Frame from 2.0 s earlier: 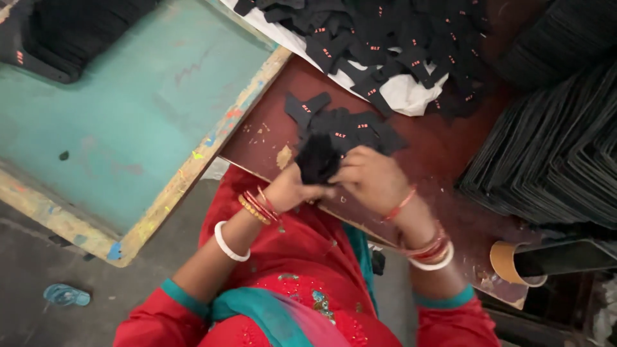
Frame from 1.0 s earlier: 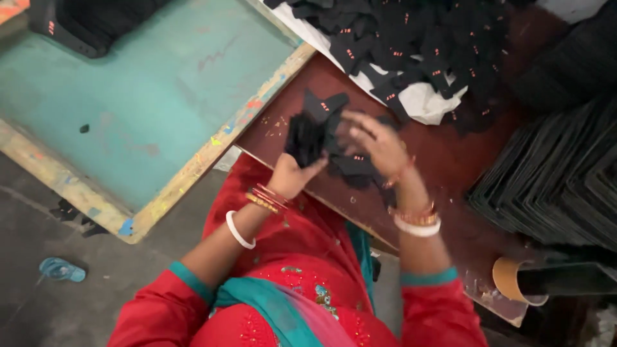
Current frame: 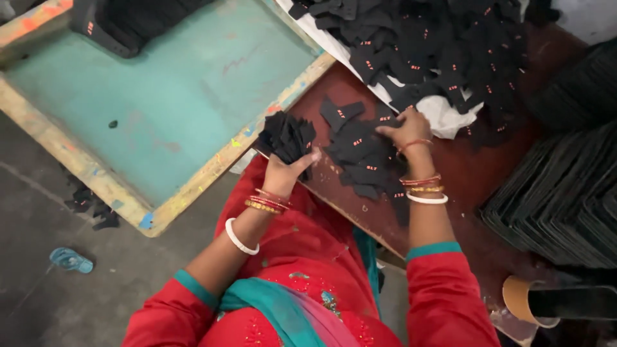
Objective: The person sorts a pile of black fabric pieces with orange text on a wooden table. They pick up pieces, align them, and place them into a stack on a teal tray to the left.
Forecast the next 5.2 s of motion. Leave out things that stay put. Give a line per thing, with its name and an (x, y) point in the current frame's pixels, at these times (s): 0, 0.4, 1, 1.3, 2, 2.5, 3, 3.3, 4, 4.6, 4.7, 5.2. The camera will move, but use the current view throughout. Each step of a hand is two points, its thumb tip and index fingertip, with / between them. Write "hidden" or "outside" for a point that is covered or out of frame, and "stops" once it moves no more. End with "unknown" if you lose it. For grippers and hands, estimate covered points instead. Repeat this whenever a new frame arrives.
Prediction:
stack of black fabric pieces: (288, 138) (311, 149) (285, 137) (297, 139) (310, 142) (291, 136) (353, 149) (330, 153) (333, 137) (334, 159) stops
left hand: (313, 159)/(307, 145) (326, 172)/(312, 135) (306, 157)/(299, 137) (318, 155)/(317, 143) (326, 177)/(325, 148) (309, 166)/(304, 133) (335, 188)/(336, 157) (335, 178)/(313, 110) (343, 169)/(314, 101) (337, 187)/(325, 135) (342, 185)/(327, 135) (333, 191)/(315, 151)
right hand: (381, 131)/(403, 123) (341, 158)/(335, 153) (364, 128)/(349, 106) (331, 157)/(331, 140) (333, 166)/(330, 158) (347, 158)/(358, 131) (346, 158)/(352, 138) (332, 163)/(333, 139) (324, 159)/(333, 137) (331, 175)/(338, 145) (329, 170)/(333, 139) (335, 177)/(333, 156)

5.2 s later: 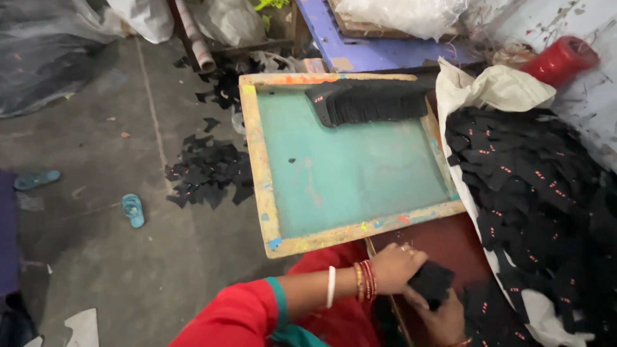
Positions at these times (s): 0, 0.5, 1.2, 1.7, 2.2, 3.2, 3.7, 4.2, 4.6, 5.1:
stack of black fabric pieces: (431, 282) (312, 117) (314, 101) (318, 104) (307, 107) (318, 117) hidden hidden hidden hidden
stack of black fabric pieces: hidden hidden hidden hidden hidden (436, 292) (423, 285) (404, 271) (417, 319) (433, 318)
left hand: (423, 311)/(419, 267) (300, 137)/(322, 97) (318, 100)/(315, 73) (330, 109)/(313, 62) (322, 121)/(308, 88) (423, 301)/(417, 301) (433, 299)/(425, 286) (410, 284)/(405, 293) (435, 336)/(431, 333) (436, 346)/(430, 319)
right hand: (417, 297)/(424, 279) (296, 133)/(322, 118) (308, 140)/(327, 123) (349, 251)/(353, 239) outside (473, 320)/(477, 301) (439, 328)/(442, 315) outside outside (447, 345)/(457, 344)

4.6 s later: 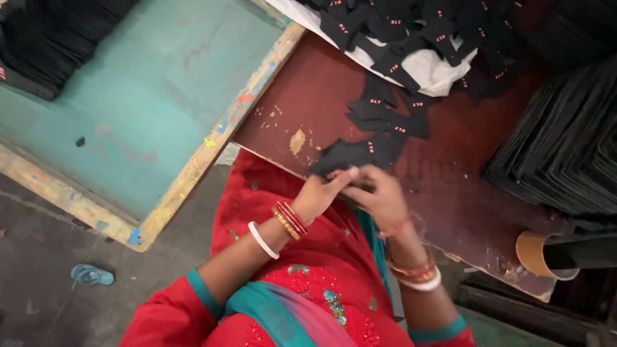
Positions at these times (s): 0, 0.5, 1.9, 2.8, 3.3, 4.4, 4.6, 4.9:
stack of black fabric pieces: (328, 169) (336, 157) (292, 143) (276, 118) (307, 134) (302, 124) (304, 124) (311, 131)
black fabric piece with orange text: (362, 151) (365, 164) hidden hidden hidden hidden hidden hidden
black fabric piece with orange text: hidden hidden (325, 104) (336, 137) hidden hidden hidden hidden
black fabric piece with orange text: (405, 127) (405, 127) (405, 127) (405, 127) (405, 127) (390, 142) (390, 143) (365, 152)
left hand: (348, 171)/(347, 169) (350, 180)/(337, 159) (304, 163)/(295, 150) (297, 137)/(293, 137) (310, 153)/(314, 152) (323, 143)/(318, 146) (324, 142)/(318, 146) (332, 160)/(320, 139)
right hand: (360, 182)/(366, 179) (363, 168)/(375, 158) (319, 139)/(318, 129) (346, 153)/(364, 139) (394, 124)/(408, 113) (400, 151)/(402, 129) (399, 152)/(403, 125) (371, 161)/(378, 143)

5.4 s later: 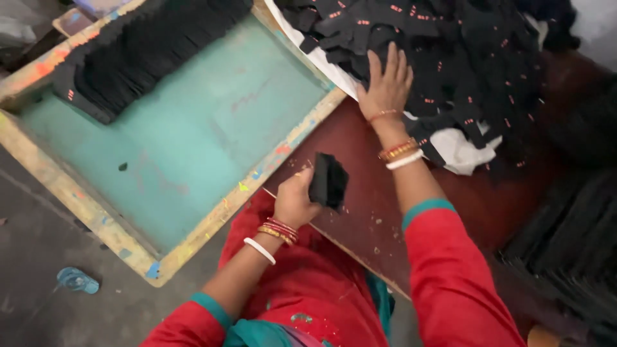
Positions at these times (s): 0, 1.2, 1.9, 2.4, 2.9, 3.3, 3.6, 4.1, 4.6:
stack of black fabric pieces: (329, 180) (315, 173) (292, 191) (311, 205) (351, 234) (305, 194) (318, 203) (350, 226) (314, 208)
left hand: (320, 199)/(313, 176) (317, 192)/(307, 171) (312, 210)/(307, 201) (326, 233)/(319, 223) (351, 256)/(344, 238) (326, 228)/(322, 209) (338, 236)/(334, 233) (351, 248)/(354, 233) (341, 230)/(331, 225)
right hand: (359, 85)/(371, 53) (400, 160)/(379, 143) (375, 217)/(393, 207) (397, 211)/(414, 197) (378, 233)/(381, 212) (385, 220)/(396, 211) (406, 191)/(411, 186) (369, 244)/(378, 212) (401, 235)/(413, 225)

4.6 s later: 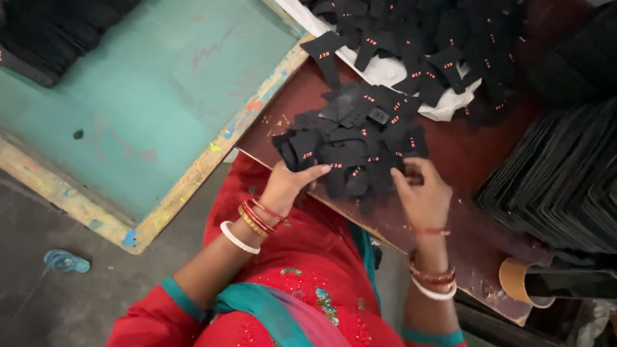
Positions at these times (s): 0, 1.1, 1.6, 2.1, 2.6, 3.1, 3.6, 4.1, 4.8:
stack of black fabric pieces: (297, 149) (270, 151) (275, 129) (283, 128) (269, 132) (271, 129) (261, 123) (262, 124) (271, 110)
left hand: (325, 169)/(315, 166) (293, 167)/(295, 162) (306, 154)/(299, 136) (313, 144)/(307, 142) (294, 144)/(295, 139) (297, 139)/(299, 135) (292, 140)/(288, 125) (291, 145)/(290, 132) (300, 135)/(298, 116)
right hand: (386, 171)/(399, 160) (368, 110)/(376, 97) (378, 123)/(382, 112) (364, 113)/(376, 107) (335, 122)/(326, 116) (330, 108)/(331, 99) (374, 130)/(396, 117) (390, 123)/(402, 107) (376, 119)/(375, 93)

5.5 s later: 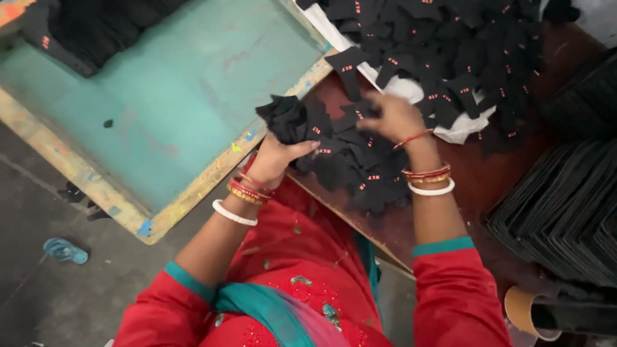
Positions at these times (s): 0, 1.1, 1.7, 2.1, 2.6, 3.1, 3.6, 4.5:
stack of black fabric pieces: (291, 121) (289, 138) (281, 139) (269, 127) (282, 133) (285, 149) (272, 148) (277, 145)
left hand: (315, 148)/(314, 133) (306, 150)/(312, 142) (297, 156)/(303, 133) (284, 150)/(288, 129) (297, 154)/(302, 138) (301, 165)/(303, 152) (294, 168)/(294, 156) (304, 167)/(302, 151)
right hand: (356, 126)/(362, 94) (339, 150)/(327, 124) (375, 150)/(373, 131) (383, 142)/(380, 125) (354, 145)/(350, 131) (340, 150)/(335, 149) (383, 155)/(382, 141) (359, 161)/(371, 154)

